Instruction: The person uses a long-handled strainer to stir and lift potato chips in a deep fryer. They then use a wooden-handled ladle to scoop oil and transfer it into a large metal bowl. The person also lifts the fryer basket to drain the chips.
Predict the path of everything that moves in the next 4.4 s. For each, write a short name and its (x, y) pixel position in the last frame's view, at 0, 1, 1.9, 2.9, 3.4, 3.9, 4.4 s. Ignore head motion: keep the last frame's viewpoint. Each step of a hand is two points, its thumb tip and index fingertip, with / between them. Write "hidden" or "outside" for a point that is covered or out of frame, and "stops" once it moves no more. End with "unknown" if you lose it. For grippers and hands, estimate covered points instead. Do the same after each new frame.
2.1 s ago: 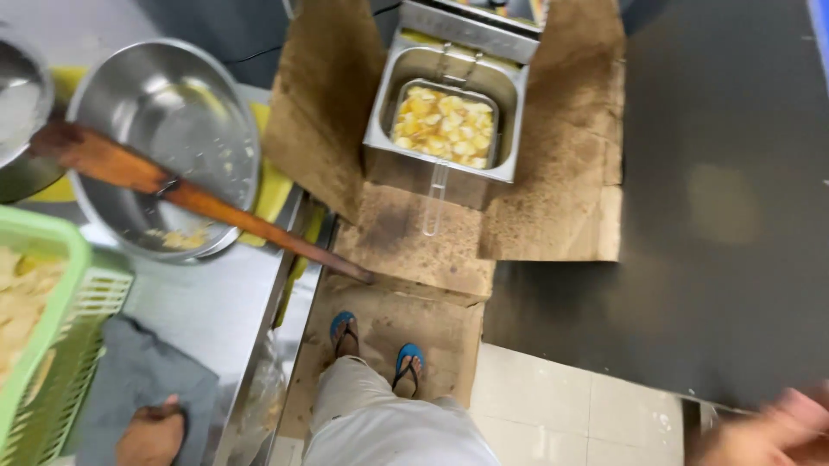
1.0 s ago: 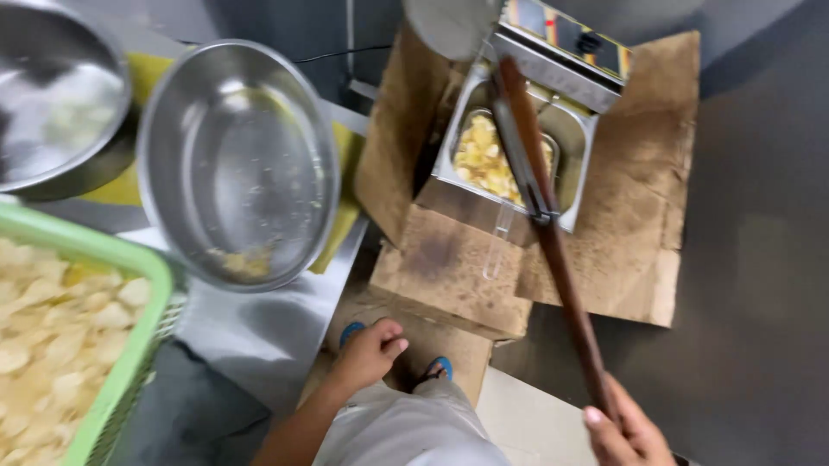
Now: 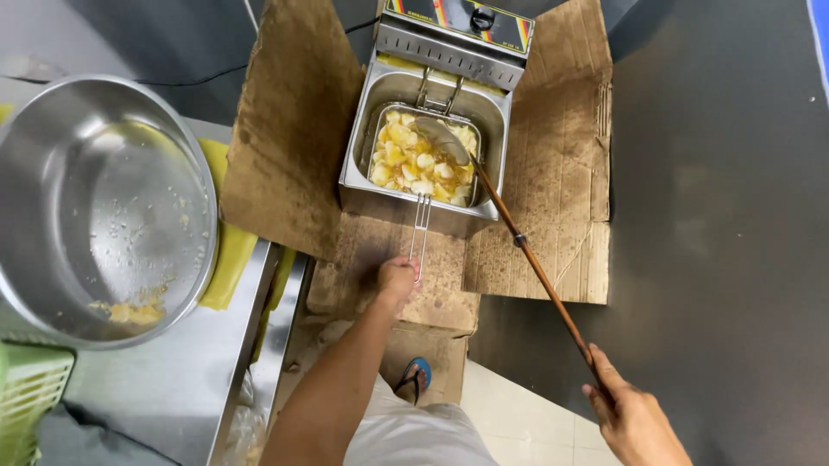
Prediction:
mesh strainer with long wooden handle: (519, 239) (512, 243) (516, 269) (523, 266) (495, 250) (512, 282) (516, 264)
left hand: (415, 264)/(416, 268) (415, 273)/(420, 270) (413, 276)/(421, 276) (404, 277)/(412, 278) (409, 276)/(409, 281) (405, 278)/(411, 280) (338, 368)/(327, 363)
right hand: (588, 394)/(591, 344) (562, 399)/(571, 352) (589, 436)/(599, 383) (646, 425)/(624, 385) (553, 404)/(563, 359) (579, 448)/(588, 398) (585, 429)/(589, 382)

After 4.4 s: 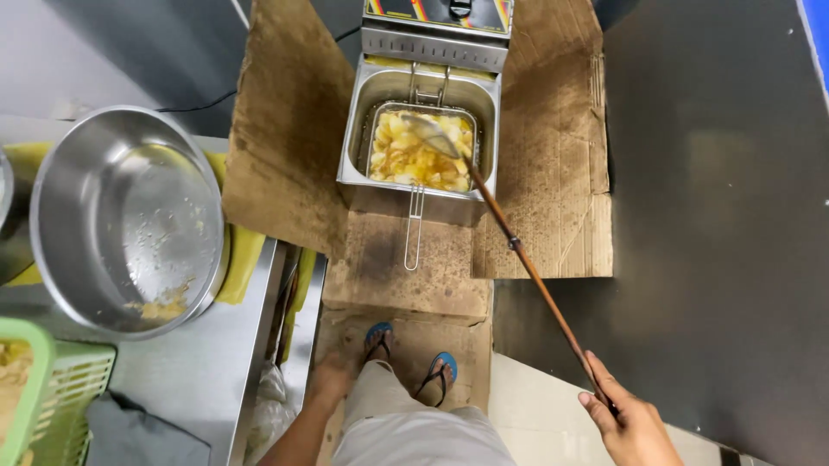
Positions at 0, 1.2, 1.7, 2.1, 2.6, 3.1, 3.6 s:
mesh strainer with long wooden handle: (514, 243) (475, 226) (470, 235) (476, 231) (480, 232) (463, 231) (468, 234)
left hand: (352, 359)/(343, 355) (155, 438)/(174, 465) (160, 441)/outside (155, 442)/(177, 465) (155, 441)/(175, 465) (158, 438)/(179, 462) (160, 437)/(178, 461)
right hand: (587, 400)/(591, 353) (516, 365)/(527, 329) (514, 385)/(524, 349) (515, 372)/(528, 337) (513, 379)/(521, 343) (502, 368)/(498, 339) (512, 383)/(509, 345)

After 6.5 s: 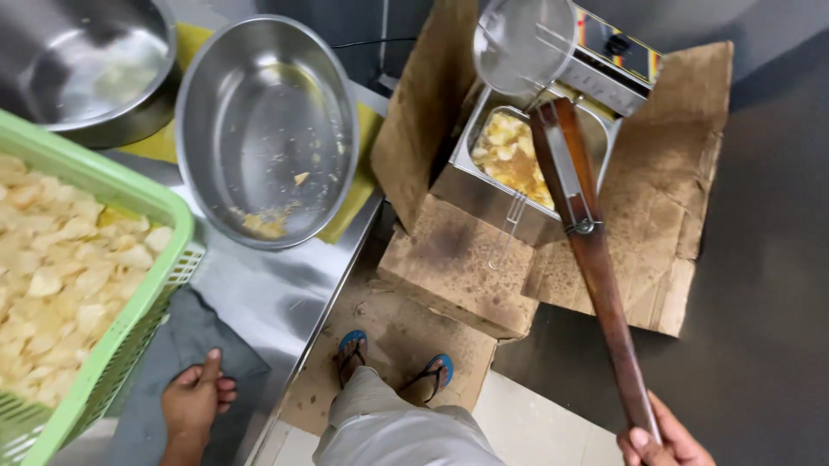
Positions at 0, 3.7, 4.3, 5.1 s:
mesh strainer with long wooden handle: hidden (645, 268) (621, 252) (651, 254)

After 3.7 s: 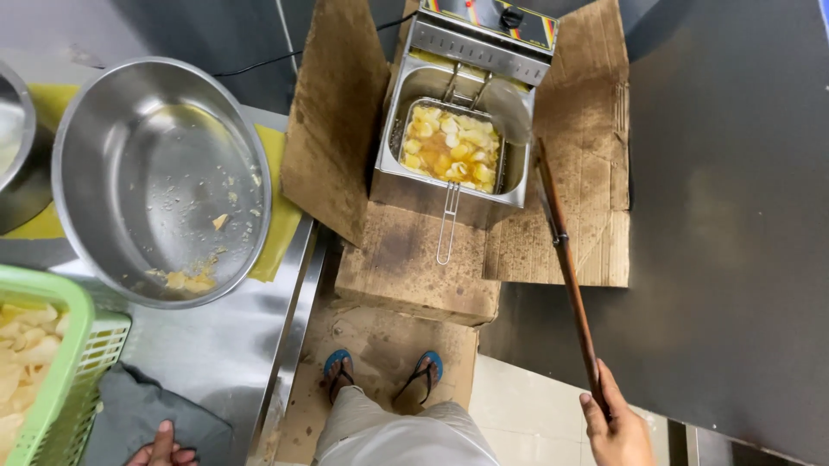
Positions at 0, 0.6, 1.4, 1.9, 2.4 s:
mesh strainer with long wooden handle: (561, 238) (538, 228) (563, 225) (531, 235) hidden
right hand: (588, 396)/(600, 359) (572, 382)/(583, 342) (585, 390)/(600, 350) (563, 384)/(568, 353) unknown

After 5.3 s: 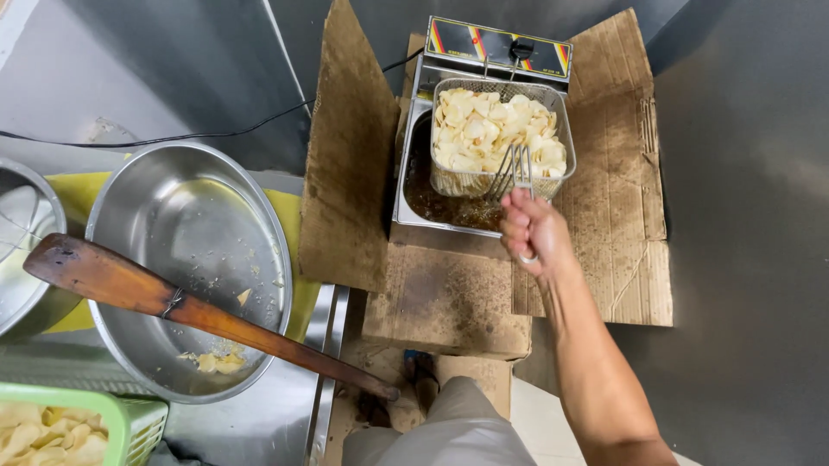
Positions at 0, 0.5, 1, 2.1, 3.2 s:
wire fryer basket of potato chips: (499, 136) (487, 149) (480, 149) stops
gray cloth: (175, 457) (175, 457) (175, 457) outside outside
right hand: (519, 189)/(508, 201) (515, 210)/(491, 224) (494, 446)/(500, 449) outside (438, 448)/(430, 448)

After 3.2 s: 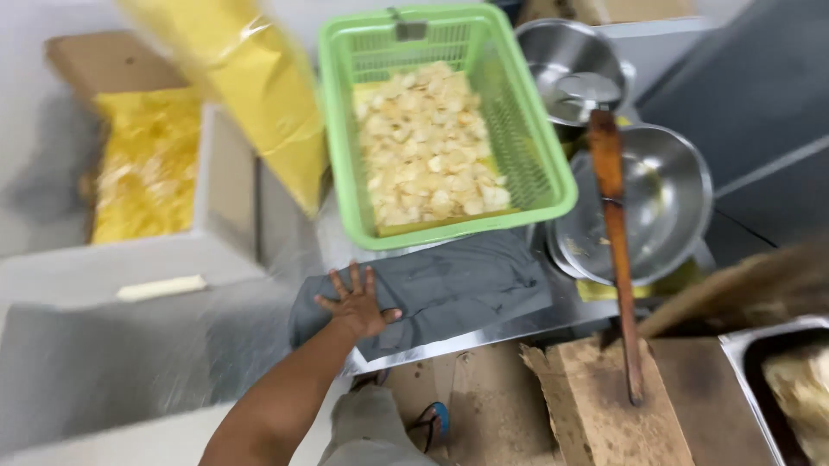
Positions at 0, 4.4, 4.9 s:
gray cloth: (421, 295) (375, 249) (375, 249)
right hand: (531, 464)/(525, 455) outside outside

